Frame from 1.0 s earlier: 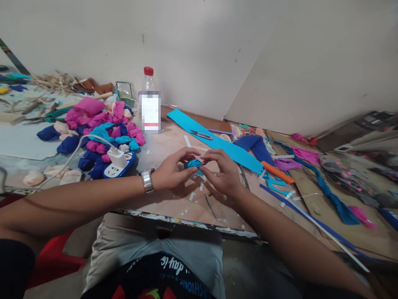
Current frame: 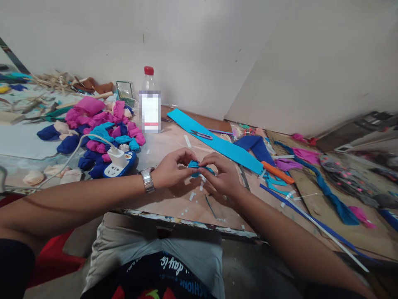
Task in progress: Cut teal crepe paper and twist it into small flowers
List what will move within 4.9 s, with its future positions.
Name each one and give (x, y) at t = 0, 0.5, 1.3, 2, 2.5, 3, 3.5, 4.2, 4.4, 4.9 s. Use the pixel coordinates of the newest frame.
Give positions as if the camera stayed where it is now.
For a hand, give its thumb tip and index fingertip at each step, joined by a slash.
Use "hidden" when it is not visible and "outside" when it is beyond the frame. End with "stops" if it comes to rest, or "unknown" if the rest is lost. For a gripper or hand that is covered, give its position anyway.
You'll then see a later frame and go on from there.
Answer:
small teal crepe paper piece: (195, 168) (197, 171) (199, 168) (199, 160) (199, 162) (195, 159) (202, 177) (187, 183) (191, 185) (210, 183)
left hand: (201, 170)/(196, 162) (200, 165)/(196, 163) (198, 166)/(196, 160) (195, 160)/(195, 153) (194, 161)/(195, 158) (194, 160)/(193, 155) (199, 165)/(195, 161) (199, 167)/(195, 165) (198, 163)/(196, 166) (200, 168)/(200, 161)

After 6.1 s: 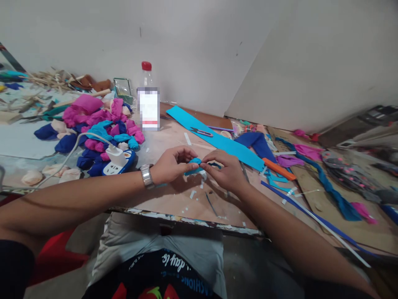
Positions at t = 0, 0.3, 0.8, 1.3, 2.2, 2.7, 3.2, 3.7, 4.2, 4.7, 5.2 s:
small teal crepe paper piece: (195, 165) (197, 163) (196, 163) (199, 165) (198, 166) (197, 163) (197, 164) (197, 163) (198, 167) (198, 169) (197, 174)
left hand: (201, 166)/(197, 159) (200, 164)/(201, 159) (201, 163)/(202, 160) (201, 164)/(205, 165) (202, 168)/(200, 159) (201, 161)/(200, 158) (201, 164)/(200, 159) (200, 163)/(203, 159) (203, 168)/(208, 163) (200, 164)/(209, 162) (203, 165)/(205, 166)
right hand: (200, 163)/(202, 165) (199, 165)/(203, 164) (200, 165)/(203, 164) (198, 168)/(200, 159) (198, 168)/(194, 161) (200, 163)/(202, 160) (200, 163)/(203, 162) (201, 162)/(204, 162) (199, 166)/(201, 166) (200, 163)/(202, 164) (199, 167)/(193, 161)

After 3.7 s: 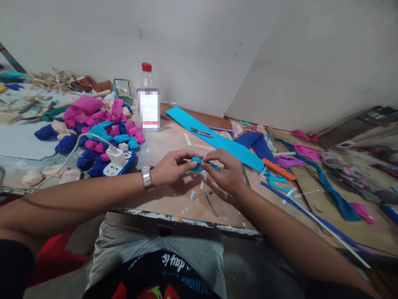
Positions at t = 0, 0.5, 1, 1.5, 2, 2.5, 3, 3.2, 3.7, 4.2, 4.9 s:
small teal crepe paper piece: (197, 164) (198, 167) (198, 170) (197, 174) (197, 172) (197, 172) (199, 165) (196, 160) (197, 163) (196, 159) (194, 162)
left hand: (200, 164)/(203, 159) (203, 168)/(207, 164) (200, 164)/(209, 162) (202, 166)/(205, 167) (198, 166)/(199, 166) (196, 165)/(198, 163) (197, 161)/(194, 159) (193, 158)/(191, 155) (194, 162)/(194, 157) (194, 160)/(192, 158) (198, 163)/(197, 162)
right hand: (201, 163)/(203, 162) (198, 166)/(201, 166) (199, 164)/(202, 165) (199, 168)/(192, 161) (198, 166)/(196, 162) (198, 164)/(199, 163) (207, 156)/(209, 161) (203, 161)/(207, 162) (203, 163)/(205, 166) (198, 165)/(202, 162) (202, 162)/(198, 158)

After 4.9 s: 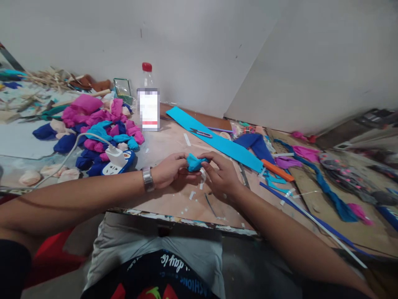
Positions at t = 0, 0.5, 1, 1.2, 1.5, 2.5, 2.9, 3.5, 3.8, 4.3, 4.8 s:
left hand: (197, 164)/(196, 163) (196, 168)/(195, 160) (196, 173)/(201, 161) (197, 175)/(202, 160) (196, 171)/(196, 157) (198, 170)/(200, 164) (195, 169)/(200, 164) (201, 170)/(195, 166) (199, 170)/(197, 174) (198, 172)/(193, 178) (198, 173)/(191, 178)
right hand: (202, 163)/(198, 159) (198, 165)/(197, 164) (196, 167)/(197, 167) (194, 168)/(198, 167) (195, 167)/(199, 167) (197, 168)/(201, 166) (193, 171)/(194, 167) (197, 166)/(196, 165) (195, 168)/(197, 167) stops

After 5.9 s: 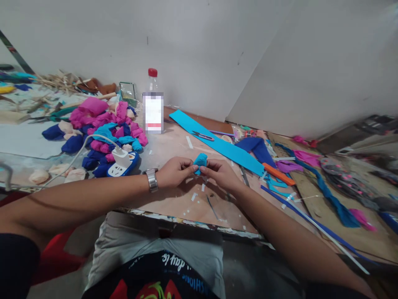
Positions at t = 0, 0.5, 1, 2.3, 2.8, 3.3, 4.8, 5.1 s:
small teal crepe paper piece: (200, 161) (198, 158) (199, 160) (200, 162) (199, 163) (203, 167) stops
right hand: (199, 169)/(199, 173) (204, 165)/(206, 162) (201, 168)/(197, 166) (199, 168)/(207, 163) (199, 169)/(205, 153) (198, 176)/(197, 161) (197, 170)/(204, 172) (198, 169)/(201, 171)

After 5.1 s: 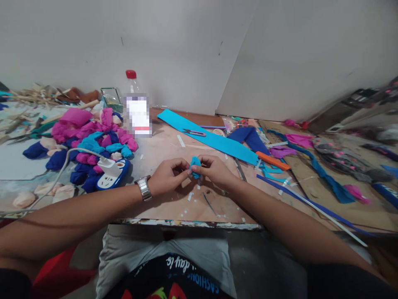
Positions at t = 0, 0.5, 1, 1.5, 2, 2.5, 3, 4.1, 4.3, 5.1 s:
small teal crepe paper piece: (195, 167) (193, 167) (194, 169) (194, 169) (193, 171) (192, 174) stops
left hand: (193, 171)/(190, 173) (191, 170)/(189, 166) (191, 169)/(188, 167) (191, 166)/(189, 165) (193, 169)/(188, 171) (192, 169)/(192, 173) stops

